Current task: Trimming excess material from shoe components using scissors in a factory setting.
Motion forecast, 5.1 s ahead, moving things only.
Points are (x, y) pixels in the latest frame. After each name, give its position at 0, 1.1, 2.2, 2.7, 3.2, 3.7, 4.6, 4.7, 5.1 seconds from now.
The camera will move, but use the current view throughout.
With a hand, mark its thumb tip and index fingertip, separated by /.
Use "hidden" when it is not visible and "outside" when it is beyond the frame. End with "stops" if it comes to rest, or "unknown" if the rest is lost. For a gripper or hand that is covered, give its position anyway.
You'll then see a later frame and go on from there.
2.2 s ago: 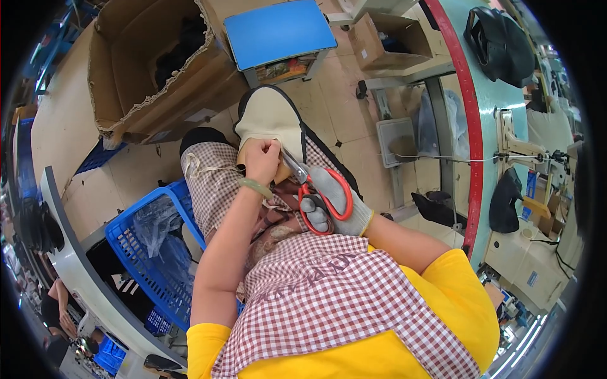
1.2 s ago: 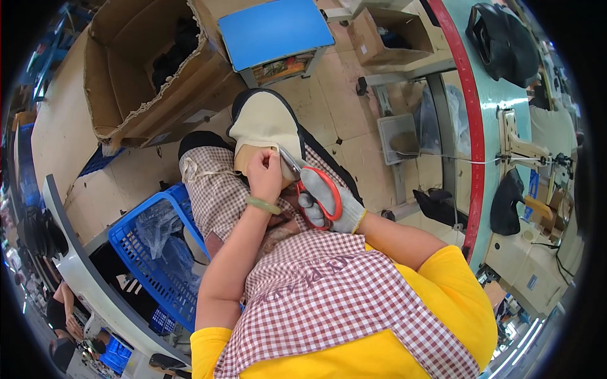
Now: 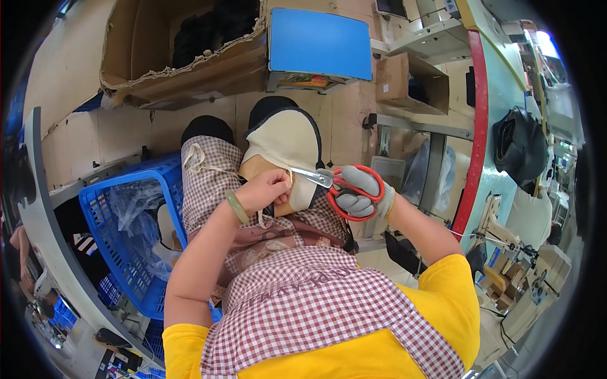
red-handled scissors: (340, 185) (308, 162) (324, 168) (314, 163) (304, 172) (300, 165) (305, 156) (305, 156) (302, 149)
black shoe upper with cream lining: (283, 154) (274, 153) (283, 143) (280, 141) (284, 134) stops
left hand: (290, 185)/(289, 191) (291, 202)/(290, 199) (268, 148)/(267, 136) (275, 138)/(262, 131) (262, 124)/(265, 128) (265, 125)/(268, 129) (263, 130)/(265, 125) stops
right hand: (345, 170)/(321, 174) (301, 152)/(305, 168) (334, 169)/(312, 166) (318, 163)/(307, 166) (311, 165)/(305, 182) (304, 159)/(294, 163) (300, 161)/(296, 143) (299, 159)/(295, 141) (299, 147)/(292, 146)

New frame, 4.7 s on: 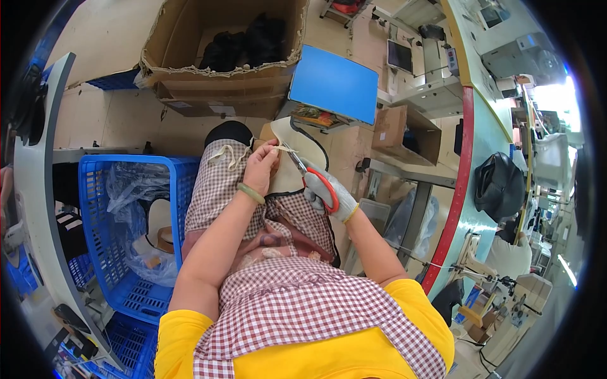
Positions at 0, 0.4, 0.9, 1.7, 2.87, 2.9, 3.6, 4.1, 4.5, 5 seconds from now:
red-handled scissors: (310, 177) (309, 171) (303, 160) (288, 156) (276, 191) (276, 191) (305, 211) (319, 219) (321, 214) (333, 210)
black shoe upper with cream lining: (292, 156) (292, 158) (288, 156) (276, 156) (259, 153) (259, 153) (271, 171) (286, 185) stops
left hand: (274, 149)/(278, 145) (275, 150)/(279, 146) (277, 155)/(279, 159) (271, 129)/(264, 134) (246, 179)/(242, 187) (247, 181)/(242, 189) (285, 218)/(281, 224) (285, 234)/(275, 234) (238, 199)/(243, 198) (282, 199)/(279, 187)
right hand: (306, 178)/(302, 163) (308, 167)/(300, 167) (301, 152)/(297, 164) (285, 150)/(282, 150) (286, 189)/(265, 175) (287, 189)/(266, 176) (323, 207)/(301, 216) (336, 213)/(314, 220) (330, 212)/(314, 222) (327, 218)/(319, 222)

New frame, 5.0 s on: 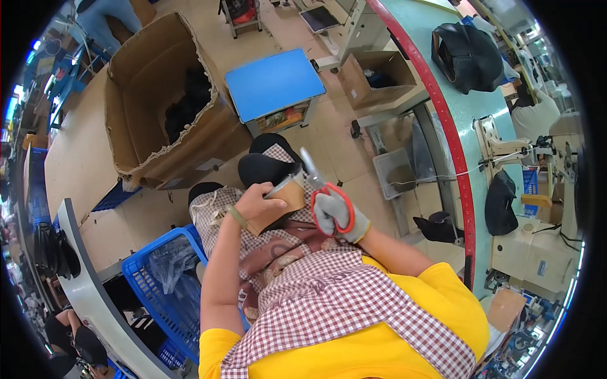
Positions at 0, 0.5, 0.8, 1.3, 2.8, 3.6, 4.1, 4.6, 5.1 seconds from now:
red-handled scissors: (321, 189) (280, 164) (301, 145) (326, 138) (414, 159) (301, 169) (268, 201) (242, 213) (238, 169)
black shoe upper with cream lining: (275, 192) (245, 199) (244, 187) (267, 155) (474, 58) stops
black shoe upper with cream lining: (212, 281) (212, 281) (212, 281) (212, 281) (212, 281) (212, 281) (213, 280) (164, 304) (207, 239)
left hand: (282, 205)/(277, 197) (215, 186)/(230, 186) (218, 183)/(227, 179) (239, 181)/(234, 175) (428, 65)/(434, 54) (236, 298)/(233, 301) (226, 285)/(213, 292) (179, 317)/(181, 315) (176, 225)/(170, 219)
right hand: (318, 199)/(315, 206) (274, 172)/(264, 164) (290, 157)/(279, 135) (308, 151)/(313, 109) (410, 162)/(406, 145) (296, 186)/(289, 162) (264, 214)/(255, 186) (244, 228)/(224, 208) (224, 189)/(214, 156)

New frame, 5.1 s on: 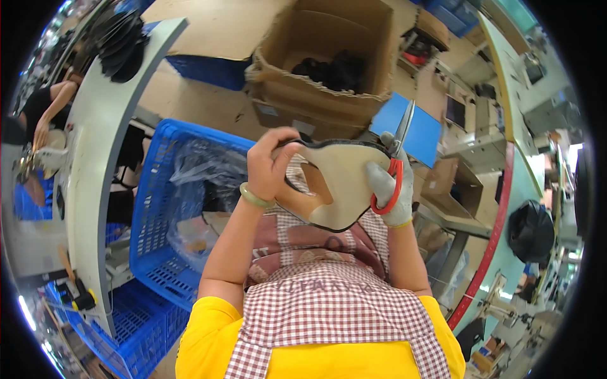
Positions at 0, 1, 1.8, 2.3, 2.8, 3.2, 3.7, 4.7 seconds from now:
red-handled scissors: (394, 163) (416, 175) (398, 206) (379, 233) (368, 227) (363, 229) (367, 235) (366, 230)
black shoe upper with cream lining: (332, 184) (369, 188) (350, 165) (354, 166) (352, 169) (353, 170) (356, 174) (362, 177)
left hand: (297, 145)/(294, 135) (329, 177)/(326, 168) (347, 192)/(337, 190) (343, 187)/(346, 186) (336, 195)/(338, 194) (338, 198)/(337, 197) (341, 204)/(340, 205) (354, 224)/(353, 225)
right hand: (373, 164)/(382, 137) (406, 171)/(415, 167) (389, 208)/(393, 189) (387, 232)/(371, 217) (377, 225)/(356, 214) (373, 219)/(355, 223) (379, 222)/(361, 226) (380, 219)/(361, 225)

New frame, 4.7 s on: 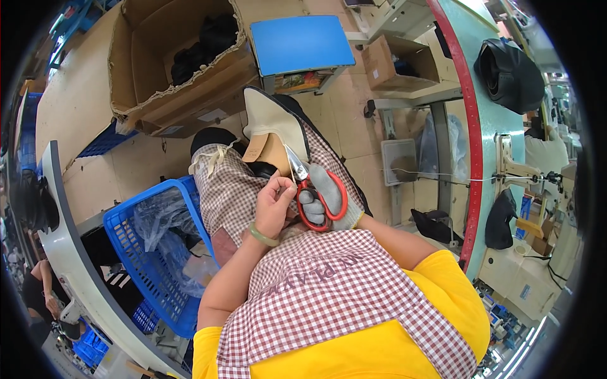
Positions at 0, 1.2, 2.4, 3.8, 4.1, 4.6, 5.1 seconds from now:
red-handled scissors: (308, 187) (311, 183) (324, 171) (326, 153) (322, 150) (296, 144) (297, 156)
left hand: (295, 187)/(294, 188) (276, 153)/(272, 154) (283, 157)/(280, 159) (294, 172)/(293, 173) (299, 178)/(298, 176) (307, 188)/(308, 185) (268, 137)/(264, 145)
right hand: (315, 166)/(301, 184) (314, 168)/(301, 178) (325, 156)/(313, 168) (323, 142)/(310, 149) (315, 140)/(310, 151) (282, 132)/(300, 150) (287, 143)/(286, 155)

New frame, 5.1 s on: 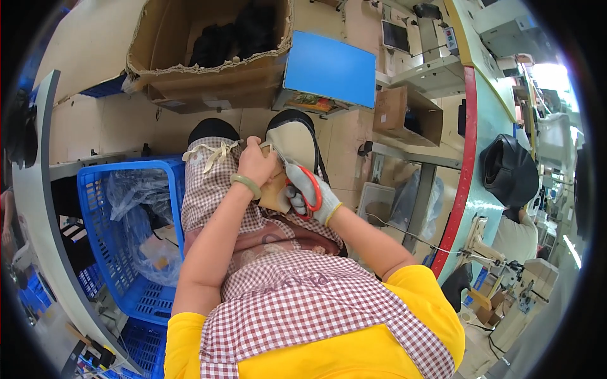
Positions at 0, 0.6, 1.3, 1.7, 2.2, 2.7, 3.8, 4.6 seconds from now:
red-handled scissors: (296, 182) (315, 194) (316, 189) (317, 178) (319, 161) (305, 149) (295, 156) (284, 185)
black shoe upper with cream lining: (287, 156) (291, 173) (289, 170) (287, 168) (289, 170) (287, 170) (280, 172) (249, 148)
left hand: (272, 152)/(266, 158) (281, 159)/(283, 160) (274, 157)/(279, 157) (272, 161)/(276, 161) (279, 166)/(280, 171) (285, 179)/(283, 179) (257, 141)/(253, 148) (238, 177)/(237, 177)
right hand: (291, 168)/(285, 177) (330, 182)/(313, 197) (322, 176)/(312, 192) (316, 169)/(315, 184) (318, 155)/(322, 168) (302, 139)/(305, 155) (291, 151)/(284, 153) (295, 177)/(266, 174)

